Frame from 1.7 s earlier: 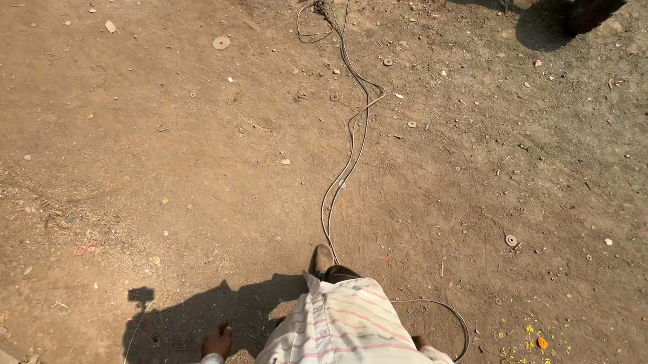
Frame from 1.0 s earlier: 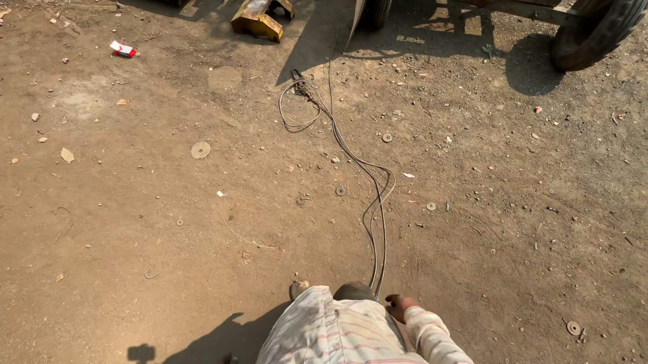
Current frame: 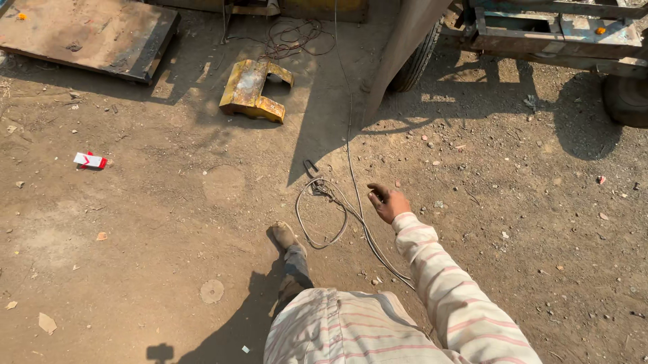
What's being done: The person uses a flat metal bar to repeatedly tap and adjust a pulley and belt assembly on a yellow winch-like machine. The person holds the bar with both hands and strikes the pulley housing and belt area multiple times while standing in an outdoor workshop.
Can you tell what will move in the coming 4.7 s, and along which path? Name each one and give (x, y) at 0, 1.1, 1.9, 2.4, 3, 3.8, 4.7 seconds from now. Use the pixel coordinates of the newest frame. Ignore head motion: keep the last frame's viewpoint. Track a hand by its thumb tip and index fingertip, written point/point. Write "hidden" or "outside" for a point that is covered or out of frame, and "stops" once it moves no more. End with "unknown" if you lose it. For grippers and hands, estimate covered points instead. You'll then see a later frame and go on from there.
left hand: (268, 329)/(264, 328) (265, 110)/(260, 117) outside outside outside outside outside
right hand: (364, 192)/(365, 181) (382, 40)/(386, 40) outside outside outside outside outside

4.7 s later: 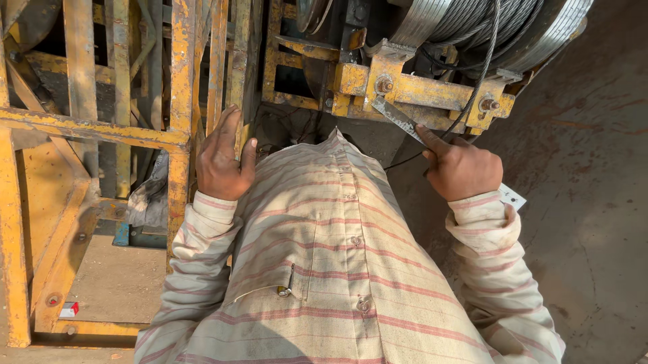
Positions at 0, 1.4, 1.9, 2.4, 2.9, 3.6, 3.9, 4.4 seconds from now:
flat steel ruler: (446, 152) (454, 164) (439, 141) (451, 136) (506, 119) (440, 147) (430, 127) (407, 148)
left hand: (250, 139)/(235, 108) (259, 139)/(247, 109) (284, 123)/(273, 91) (302, 127)/(291, 98) (313, 135)/(303, 106) (200, 94)/(168, 68) (198, 90)/(173, 67) (200, 89)/(176, 63)
right hand: (426, 152)/(419, 129) (438, 165)/(447, 140) (431, 140)/(438, 119) (440, 133)/(443, 110) (514, 135)/(507, 107) (424, 137)/(420, 134) (417, 116)/(412, 114) (389, 134)/(387, 130)

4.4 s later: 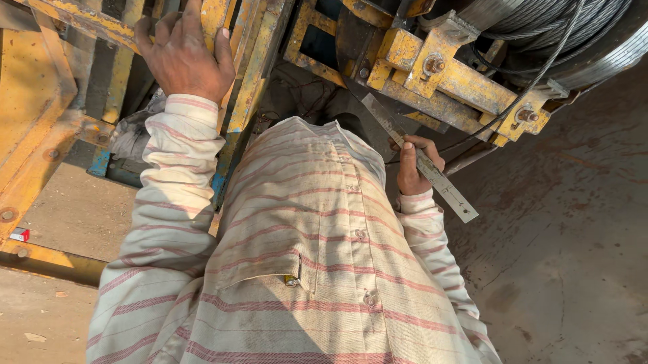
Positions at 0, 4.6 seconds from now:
flat steel ruler: (419, 158) (342, 118)
right hand: (407, 139)/(405, 135) (333, 124)/(326, 116)

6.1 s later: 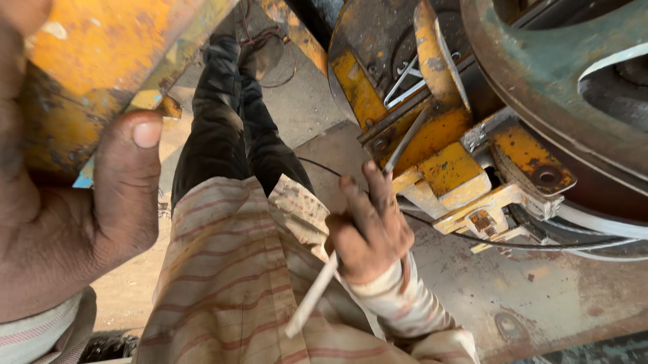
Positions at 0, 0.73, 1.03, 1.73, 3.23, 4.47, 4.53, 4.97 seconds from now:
flat steel ruler: (362, 210) (280, 203) (283, 250) (518, 357) (520, 289) (556, 282) (567, 294) (530, 281)
right hand: (317, 219)/(330, 222) (241, 232)/(243, 233) (265, 246)/(250, 236) (502, 332)/(528, 350) (509, 251)/(531, 265) (532, 262)/(536, 260) (537, 268)/(539, 263) (515, 264)/(521, 269)

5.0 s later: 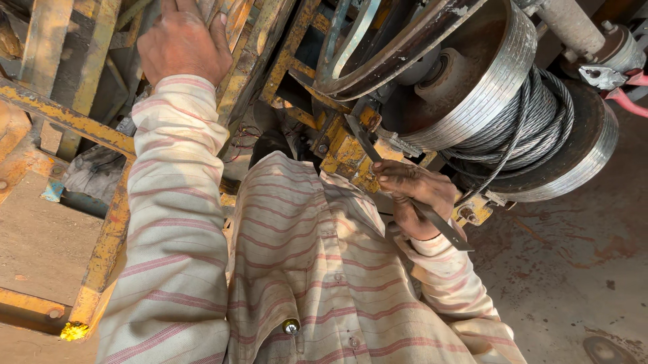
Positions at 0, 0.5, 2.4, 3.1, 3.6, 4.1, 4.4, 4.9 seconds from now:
flat steel ruler: (404, 187) (395, 197) (413, 143) (382, 164) (351, 161) (334, 174) (331, 156) (319, 173)
left hand: (220, 21)/(184, 4) (222, 16)/(198, 17) unknown
right hand: (391, 178)/(387, 177) (377, 188)/(372, 174) (377, 107)/(373, 109) (364, 133)/(357, 132) (345, 148)/(336, 135) (331, 149)/(327, 140) (326, 145)/(322, 134) (319, 151)/(318, 145)

